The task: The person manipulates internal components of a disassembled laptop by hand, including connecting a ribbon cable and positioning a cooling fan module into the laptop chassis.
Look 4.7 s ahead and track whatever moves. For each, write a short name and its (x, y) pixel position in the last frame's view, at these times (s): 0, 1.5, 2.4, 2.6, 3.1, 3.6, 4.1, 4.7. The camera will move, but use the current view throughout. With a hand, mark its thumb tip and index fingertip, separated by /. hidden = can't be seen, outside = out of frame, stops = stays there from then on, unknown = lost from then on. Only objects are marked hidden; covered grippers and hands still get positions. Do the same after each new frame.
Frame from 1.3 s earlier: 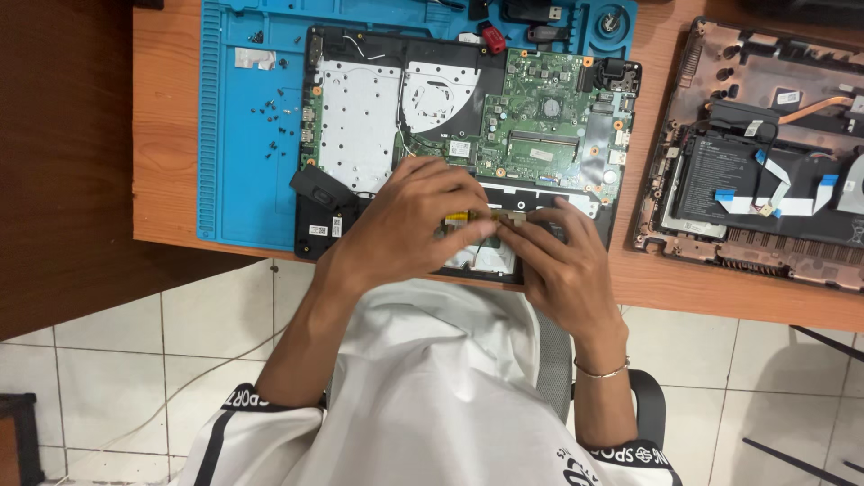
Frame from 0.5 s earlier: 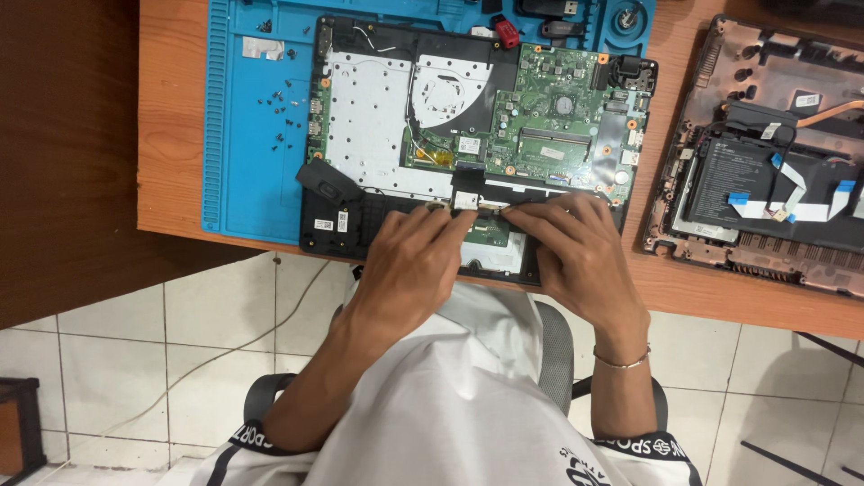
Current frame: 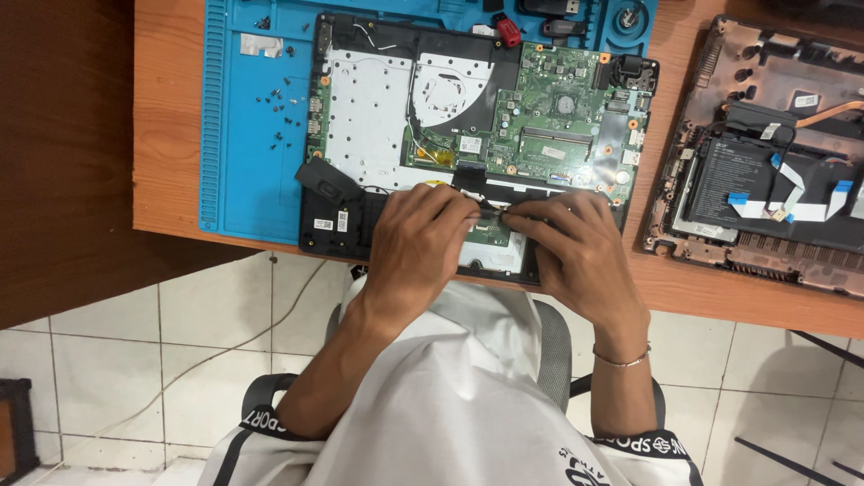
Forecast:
thin black speaker wire: (489, 208) (487, 199) (491, 200) (489, 200) (487, 204) (478, 201) (471, 200) (463, 202)
left hand: (474, 223)/(472, 214) (480, 209)/(469, 206) (482, 212)/(472, 208) (473, 213)/(466, 212) (469, 212)/(464, 204) (462, 201)/(458, 198) (457, 196)/(460, 191) (433, 207)/(442, 205)
right hand: (539, 242)/(509, 219) (541, 234)/(505, 205) (534, 253)/(508, 234) (536, 255)/(506, 233) (536, 256)/(504, 227) (526, 249)/(488, 210) (522, 255)/(480, 203) (515, 257)/(475, 207)

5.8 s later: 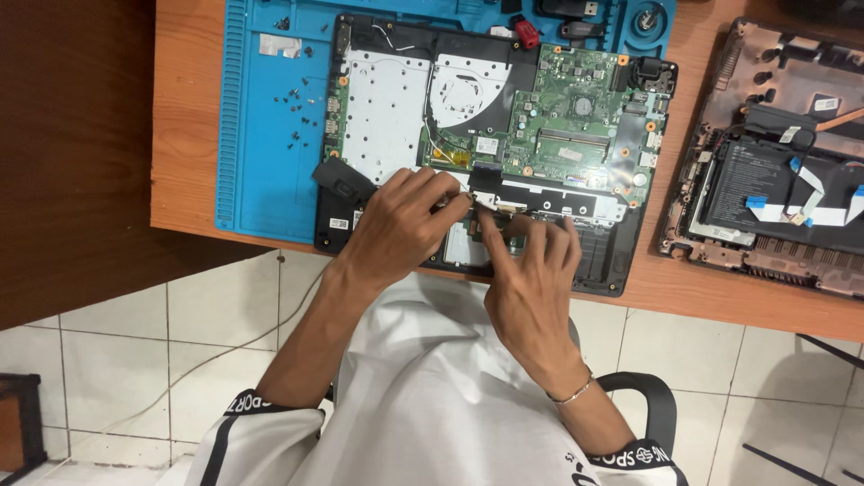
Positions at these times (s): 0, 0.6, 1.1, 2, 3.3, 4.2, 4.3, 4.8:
thin black speaker wire: (475, 201) (473, 202) (468, 205) (464, 203) (455, 205) (465, 204) stops
left hand: (446, 210)/(457, 201) (446, 212)/(459, 196) (430, 219)/(453, 208) (427, 201)/(445, 193) (444, 207)/(430, 210) (454, 190)/(447, 193) (455, 189)/(444, 195) (463, 190)/(464, 186)
right hand: (517, 270)/(484, 211) (494, 269)/(478, 214) (520, 272)/(484, 210) (520, 268)/(484, 213) (471, 227)/(468, 211) (480, 228)/(478, 209) stops

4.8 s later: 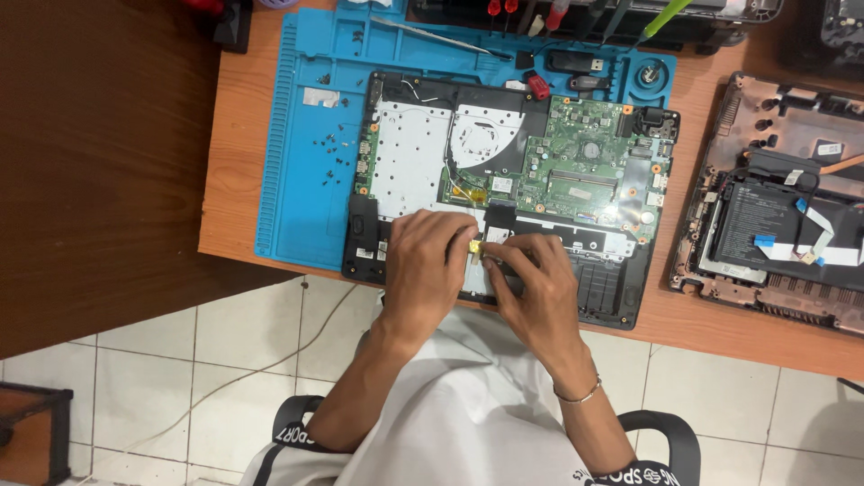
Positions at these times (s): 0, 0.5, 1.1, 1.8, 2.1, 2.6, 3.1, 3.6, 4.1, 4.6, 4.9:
left hand: (472, 230)/(473, 226) (462, 228)/(470, 220) (460, 234)/(459, 222) (456, 236)/(460, 224) (459, 235)/(457, 223) (464, 232)/(465, 217) (463, 234)/(470, 210) stops
right hand: (490, 264)/(486, 246) (488, 256)/(490, 234) (482, 249)/(480, 224) (481, 251)/(480, 224) (481, 252)/(476, 222) (482, 251)/(478, 220) (481, 253)/(478, 215) stops

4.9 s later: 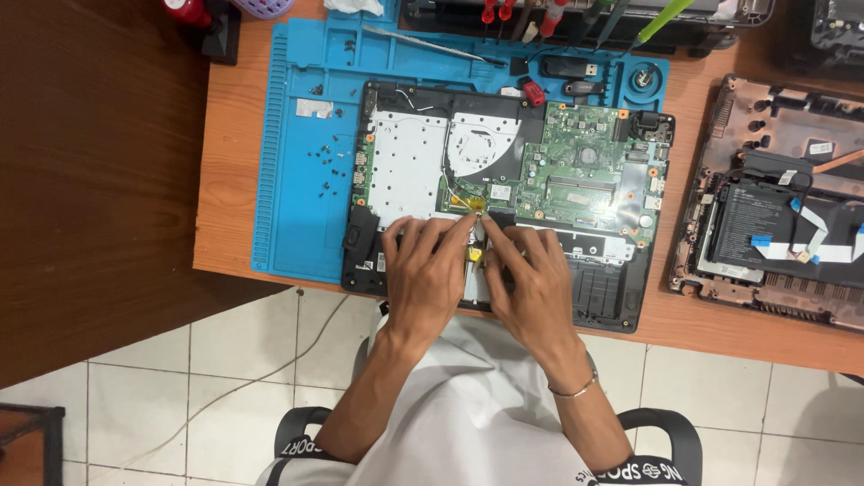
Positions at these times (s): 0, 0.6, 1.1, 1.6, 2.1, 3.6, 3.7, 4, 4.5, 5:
thin black speaker wire: (477, 242) (460, 242) (454, 242) stops
left hand: (463, 242)/(472, 214) (401, 228)/(408, 205) (373, 248)/(344, 204) (443, 287)/(434, 254) (427, 264)/(431, 249) (428, 264)/(438, 246) (429, 258)/(436, 243) (429, 253)/(434, 239) (439, 248)/(434, 238) (440, 243)/(434, 241)
right hand: (489, 258)/(484, 215) (489, 254)/(479, 222) (487, 258)/(470, 232) (482, 260)/(472, 241) (479, 271)/(468, 254) (487, 285)/(472, 277) (485, 280)/(468, 257) (483, 281)/(459, 244) stops

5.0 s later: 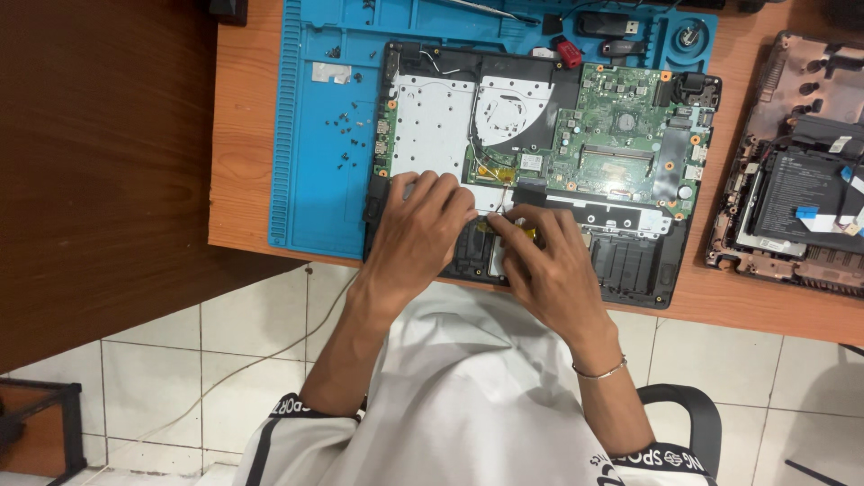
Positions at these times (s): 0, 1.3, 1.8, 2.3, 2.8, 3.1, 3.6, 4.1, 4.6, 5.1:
black speaker module: (375, 198) (375, 198) (375, 198) (353, 211) (339, 197) (334, 211) (328, 187) hidden hidden hidden
thin black speaker wire: (482, 215) (460, 211) (455, 210) (431, 206) (421, 208) (413, 205) (418, 199) (429, 205) stops
left hand: (470, 212)/(465, 211) (425, 227)/(445, 215) (419, 220)/(437, 207) (393, 233)/(373, 182) (354, 206)/(330, 171) (358, 204)/(336, 198) (351, 174)/(330, 173) (403, 222)/(403, 207) (393, 232)/(403, 230) (398, 227)/(408, 231)
right hand: (510, 253)/(493, 216) (482, 235)/(468, 212) (481, 238)/(468, 216) (488, 237)/(472, 218) (488, 243)/(467, 217) (488, 245)/(464, 216) (487, 243)/(458, 215) (478, 243)/(453, 211) (465, 241)/(435, 212) (465, 243)/(435, 212)

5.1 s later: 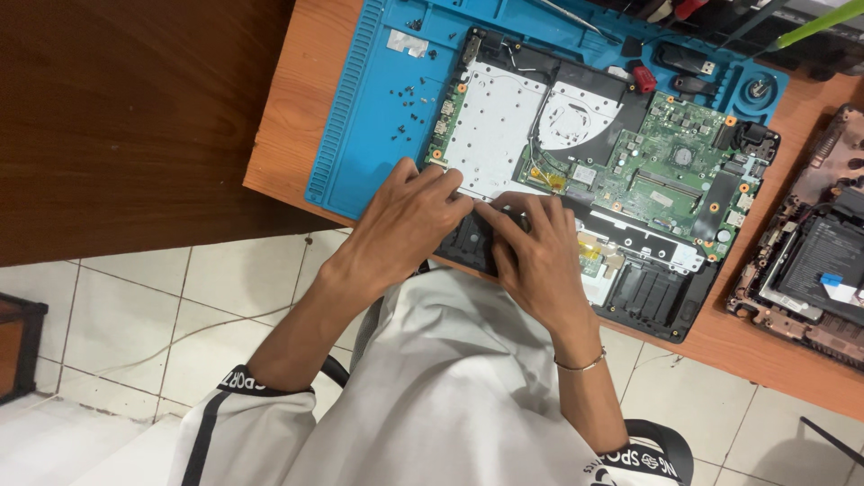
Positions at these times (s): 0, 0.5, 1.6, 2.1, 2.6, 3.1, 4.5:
thin black speaker wire: (473, 197) (476, 196) (478, 200) (476, 198) (458, 194) (454, 196) (470, 196)
left hand: (438, 211)/(448, 217) (446, 202)/(457, 206) (468, 204)/(473, 200) (467, 201)/(467, 196) (451, 220)/(452, 218) (432, 240)/(449, 225) (450, 273)/(442, 229)
right hand: (500, 241)/(481, 204) (499, 241)/(481, 205) (498, 239)/(480, 202) (498, 239)/(478, 202) (499, 241)/(479, 204) (500, 242)/(477, 203) (476, 265)/(459, 231)

